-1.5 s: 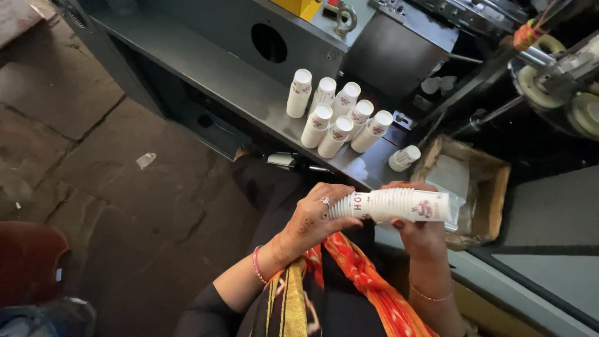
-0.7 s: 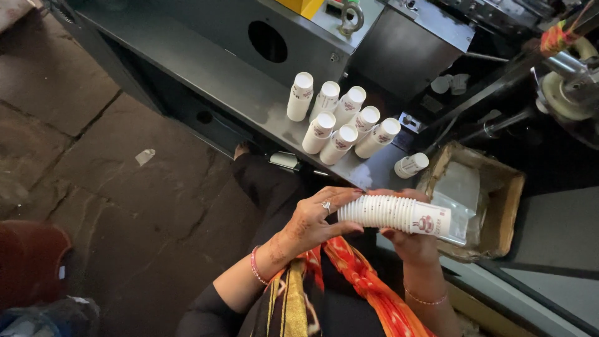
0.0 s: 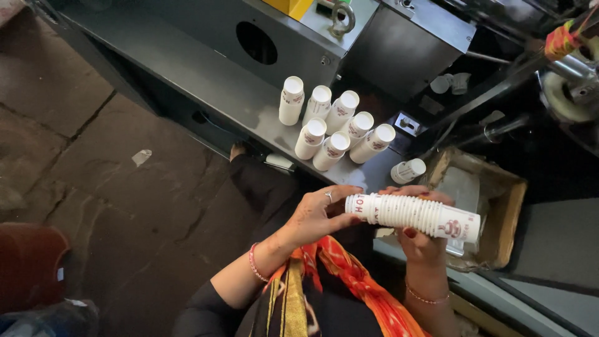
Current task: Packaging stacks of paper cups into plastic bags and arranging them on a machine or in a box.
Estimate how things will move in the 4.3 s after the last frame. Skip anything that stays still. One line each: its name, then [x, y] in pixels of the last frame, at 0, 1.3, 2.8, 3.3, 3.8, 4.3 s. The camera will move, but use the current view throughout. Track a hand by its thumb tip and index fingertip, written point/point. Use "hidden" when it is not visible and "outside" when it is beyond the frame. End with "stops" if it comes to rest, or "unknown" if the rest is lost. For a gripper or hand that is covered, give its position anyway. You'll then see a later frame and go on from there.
tall stack of white paper cups: [413, 215] [355, 166] [367, 165] [367, 165] [366, 171] [368, 181]
short stack of white paper cups: hidden hidden hidden [348, 204] [278, 147] [276, 122]
left hand: [357, 221]/[362, 193] [328, 185]/[331, 176] [329, 180]/[349, 190] [353, 219]/[359, 206] [283, 158]/[285, 142] [282, 140]/[270, 121]
right hand: [403, 229]/[421, 198] [345, 181]/[356, 168] [572, 160]/[572, 91] [366, 213]/[366, 189] [365, 175]/[372, 150] [349, 195]/[357, 180]

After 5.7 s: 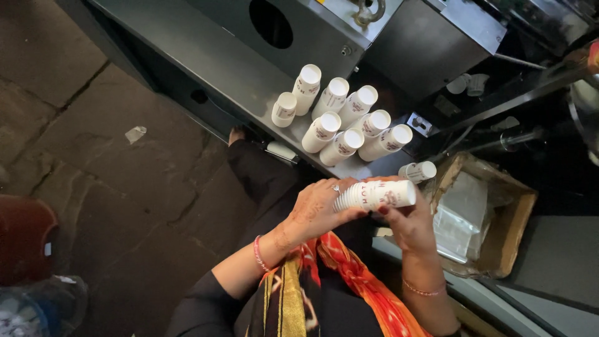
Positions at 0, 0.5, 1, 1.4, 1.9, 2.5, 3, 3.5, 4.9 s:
tall stack of white paper cups: [375, 196] [379, 197] [385, 198] [393, 201] [392, 206] [405, 215] [416, 217] [422, 214] [345, 147]
left hand: [364, 214]/[357, 182] [361, 218]/[358, 182] [354, 218]/[358, 183] [360, 221]/[358, 185] [359, 222]/[362, 188] [358, 217]/[360, 188] [364, 227]/[368, 191] [366, 225]/[368, 186] [318, 147]/[322, 122]
right hand: [382, 208]/[383, 183] [381, 213]/[387, 183] [402, 216]/[405, 182] [402, 218]/[419, 182] [398, 224]/[410, 188] [392, 232]/[414, 199] [400, 238]/[421, 199] [406, 230]/[430, 194] [337, 163]/[346, 147]

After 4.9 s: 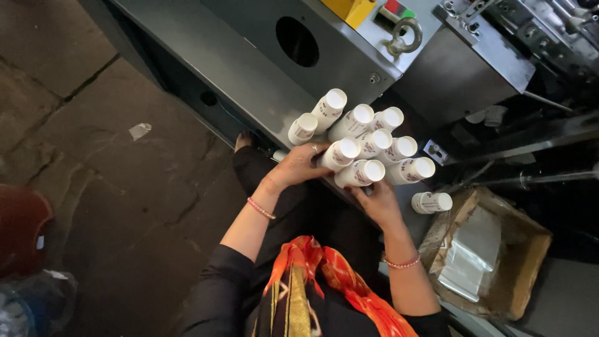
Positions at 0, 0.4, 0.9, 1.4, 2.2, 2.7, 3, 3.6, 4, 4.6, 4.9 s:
tall stack of white paper cups: [410, 170] [410, 170] [388, 185] [381, 191] [374, 217] [383, 236] [389, 238] [400, 240] [397, 243] [406, 250] [416, 252]
left hand: [333, 173]/[338, 148] [331, 171]/[334, 147] [313, 181]/[316, 173] [303, 172]/[304, 166] [369, 233]/[360, 217] [375, 254]/[361, 229] [373, 255]/[362, 224] [370, 256]/[369, 219] [364, 256]/[371, 223] [372, 262]/[372, 226] [366, 258]/[374, 226]
right hand: [349, 188]/[359, 172] [364, 191]/[371, 177] [398, 192]/[413, 178] [408, 206]/[419, 191] [385, 232]/[386, 213] [385, 249]/[388, 222] [397, 255]/[398, 226] [405, 256]/[417, 228] [407, 260]/[414, 228] [408, 265]/[420, 231] [424, 268]/[436, 231]

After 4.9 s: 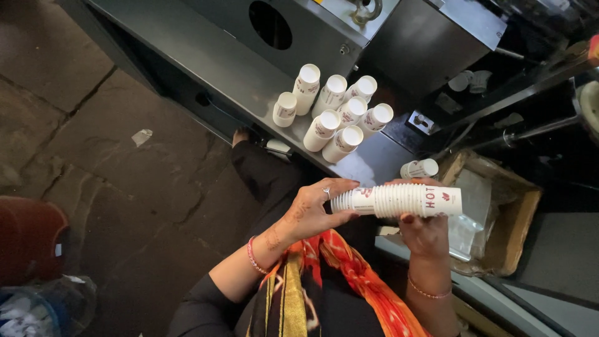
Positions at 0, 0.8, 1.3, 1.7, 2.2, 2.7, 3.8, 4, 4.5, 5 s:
tall stack of white paper cups: [396, 200] [402, 207] [415, 208] [413, 200] [360, 161] [359, 156] [369, 147] [368, 147] [371, 131] [371, 131]
tall stack of white paper cups: [376, 119] [376, 119] [376, 119] [376, 119] [376, 119] [376, 119] [376, 119] [376, 119] [357, 180] [363, 159]
left hand: [352, 217]/[357, 185] [358, 218]/[361, 187] [358, 218]/[364, 182] [361, 211]/[363, 177] [319, 171]/[318, 164] [328, 170]/[332, 163] [362, 161]/[368, 154] [363, 161]/[369, 152] [339, 167]/[340, 162] [316, 173]/[317, 172]
right hand: [406, 215]/[417, 182] [389, 224]/[405, 193] [401, 222]/[417, 194] [395, 213]/[414, 183] [350, 177]/[356, 161] [396, 149]/[401, 132] [395, 183]/[406, 172] [402, 183]/[408, 172] [349, 193]/[359, 174] [358, 177]/[365, 164]

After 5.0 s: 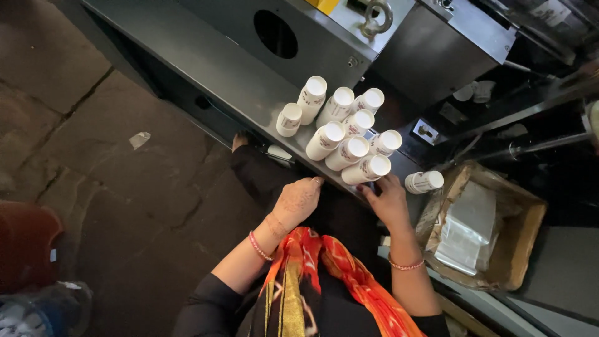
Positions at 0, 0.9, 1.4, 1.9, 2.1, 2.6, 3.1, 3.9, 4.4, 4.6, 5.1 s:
tall stack of white paper cups: [366, 169] [369, 206] [377, 212] [388, 210] [379, 215] [380, 218] [397, 217] [404, 218] [406, 221] [415, 220] [357, 179]
left hand: [318, 185]/[319, 184] [365, 220]/[354, 201] [371, 229]/[355, 201] [360, 226]/[359, 194] [364, 232]/[360, 196] [357, 233]/[361, 199] [363, 235]/[361, 199] [364, 237]/[364, 200] [359, 230]/[361, 199] [358, 228]/[360, 193] [328, 197]/[330, 184]
right hand: [361, 188]/[368, 176] [376, 218]/[372, 192] [377, 225]/[379, 199] [403, 221]/[406, 194] [384, 231]/[388, 200] [394, 234]/[395, 202] [403, 230]/[412, 199] [399, 230]/[406, 197] [396, 236]/[412, 206] [410, 232]/[426, 200] [347, 193]/[357, 175]

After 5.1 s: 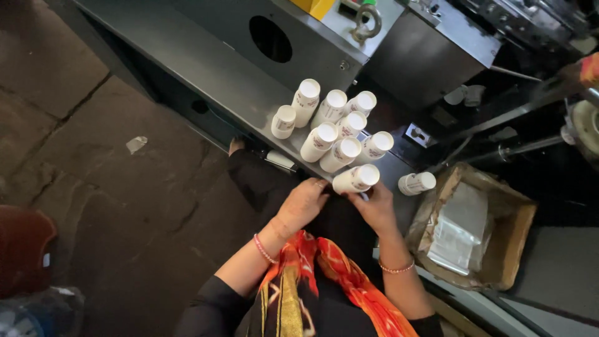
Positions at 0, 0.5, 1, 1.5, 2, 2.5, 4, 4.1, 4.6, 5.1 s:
tall stack of white paper cups: [374, 148] [374, 148] [389, 162] [392, 184] [391, 192] [386, 198] stops
tall stack of white paper cups: [356, 179] [358, 171] [358, 171] [362, 169] [363, 171] [354, 174] [378, 208] [378, 207] [377, 213] [383, 212]
left hand: [328, 197]/[330, 184] [325, 195]/[326, 187] [329, 205]/[330, 199] [354, 178]/[359, 170] [362, 180]/[369, 171] [341, 194]/[338, 184] [369, 224]/[368, 207] [368, 223]/[368, 208] [364, 209]/[372, 211] [361, 208]/[373, 210]
right hand: [346, 193]/[356, 175] [389, 173]/[395, 161] [399, 177]/[405, 167] [390, 187]/[400, 177] [381, 194]/[395, 176] [358, 184]/[369, 166] [388, 221]/[384, 187] [388, 220]/[385, 188] [392, 221]/[386, 188] [405, 217]/[405, 185]

